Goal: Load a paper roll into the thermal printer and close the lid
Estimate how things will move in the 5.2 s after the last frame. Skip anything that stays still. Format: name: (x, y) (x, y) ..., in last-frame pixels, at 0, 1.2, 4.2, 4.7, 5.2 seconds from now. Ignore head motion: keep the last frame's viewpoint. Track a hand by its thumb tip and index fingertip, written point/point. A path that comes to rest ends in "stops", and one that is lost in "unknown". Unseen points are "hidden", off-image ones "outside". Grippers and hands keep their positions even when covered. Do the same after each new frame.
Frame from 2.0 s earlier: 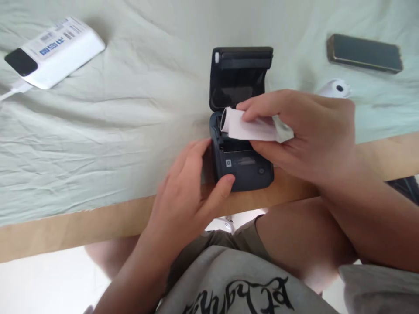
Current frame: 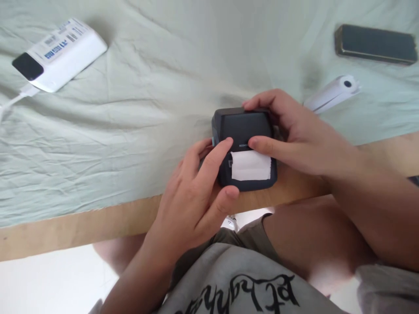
paper roll with narrow core: (333, 94) (333, 94) (330, 94) (275, 105) (250, 124)
left hand: (237, 184)/(231, 140) (237, 185)/(213, 135) (230, 183)/(224, 140) stops

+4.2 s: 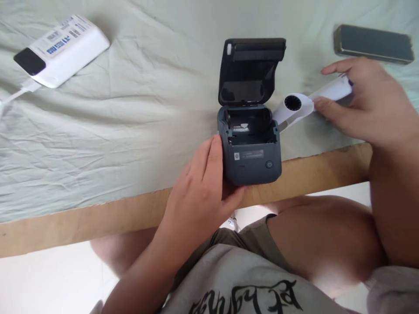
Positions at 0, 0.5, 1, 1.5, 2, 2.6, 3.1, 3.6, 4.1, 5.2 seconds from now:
paper roll with narrow core: (331, 92) (283, 97) (255, 118) (253, 140) hidden hidden hidden hidden hidden (249, 133)
left hand: (233, 178)/(227, 135) (235, 178)/(224, 133) (236, 179)/(225, 134) (230, 180)/(251, 154) (230, 179)/(249, 162) (234, 179)/(224, 118) (238, 179)/(220, 127) (249, 181)/(219, 128) (240, 177)/(215, 127) (245, 178)/(225, 128)
right hand: (303, 103)/(316, 73) (285, 111)/(267, 85) (263, 117)/(256, 122) (276, 142)/(265, 143) (318, 93)/(293, 74) (280, 159)/(251, 132) (284, 160)/(268, 145) (277, 164)/(253, 130) (281, 160)/(265, 153) (268, 104)/(253, 109)

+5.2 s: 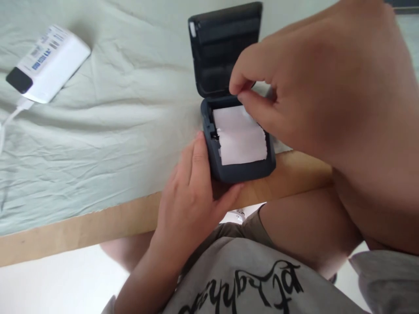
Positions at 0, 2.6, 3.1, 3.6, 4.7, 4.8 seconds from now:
dark portable thermal printer: (238, 140) (233, 145) (233, 145) (263, 159) (258, 156) (259, 155)
paper roll with wide black core: hidden hidden (231, 110) (261, 120) (260, 148) (261, 148)
paper roll with narrow core: (237, 128) hidden (352, 62) stops
left hand: (238, 177)/(209, 126) (232, 179)/(226, 144) (234, 180)/(225, 144) (268, 189)/(257, 163) (252, 172)/(227, 113) (251, 174)/(225, 113)

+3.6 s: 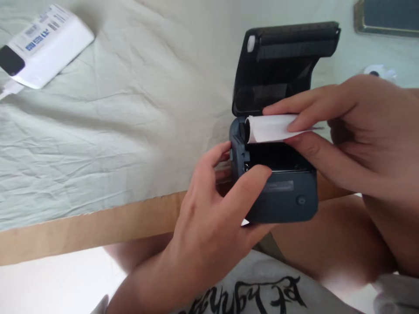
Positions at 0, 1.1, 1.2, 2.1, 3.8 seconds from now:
dark portable thermal printer: (275, 169) (269, 166) (272, 166) (269, 162) (266, 142)
paper roll with wide black core: (275, 128) (274, 157) (275, 158) hidden hidden
left hand: (278, 202)/(269, 174) (261, 182)/(240, 118) (260, 184)/(238, 118) unknown

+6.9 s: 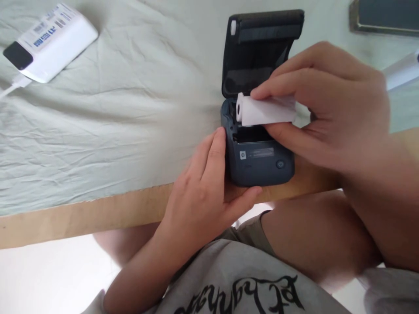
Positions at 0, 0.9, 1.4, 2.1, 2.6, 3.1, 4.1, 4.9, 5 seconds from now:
dark portable thermal printer: (258, 141) (257, 142) (258, 139) (257, 140) (257, 139) (258, 139) (256, 131) (257, 141) (257, 141)
paper roll with narrow core: (265, 110) (261, 137) hidden hidden hidden hidden hidden (251, 124) (252, 125)
left hand: (258, 185)/(236, 125) (245, 182)/(259, 157) (243, 180)/(258, 162) (253, 183)/(246, 126) (253, 183)/(239, 117) (261, 188)/(233, 118) (260, 185)/(222, 112) (275, 194)/(229, 119) (276, 195)/(226, 118)
right hand: (266, 111)/(250, 102) (284, 97)/(285, 51) unknown

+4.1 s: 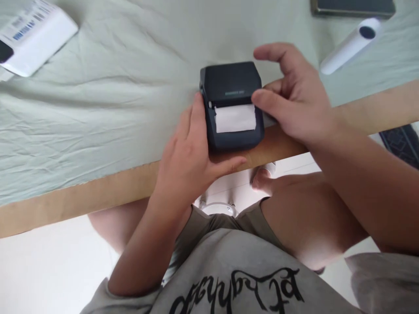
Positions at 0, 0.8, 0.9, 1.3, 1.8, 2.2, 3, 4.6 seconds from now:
paper roll with wide black core: (350, 46) (350, 46) (350, 46) (350, 46) (350, 46) (350, 46) (327, 66) hidden
paper roll with narrow core: hidden (229, 104) (229, 104) outside (319, 48) (283, 74) (275, 70) (275, 70)
left hand: (241, 158)/(201, 94) (251, 159)/(205, 97) (252, 159)/(203, 97) (254, 161)/(205, 101) (255, 158)/(205, 103) (248, 158)/(205, 102) (244, 169)/(199, 84) (241, 164)/(204, 90)
right hand: (237, 99)/(242, 61) (232, 107)/(230, 90) (226, 106)/(227, 86) outside (281, 59)/(292, 81) (266, 94)/(274, 70) (303, 95)/(328, 53) unknown

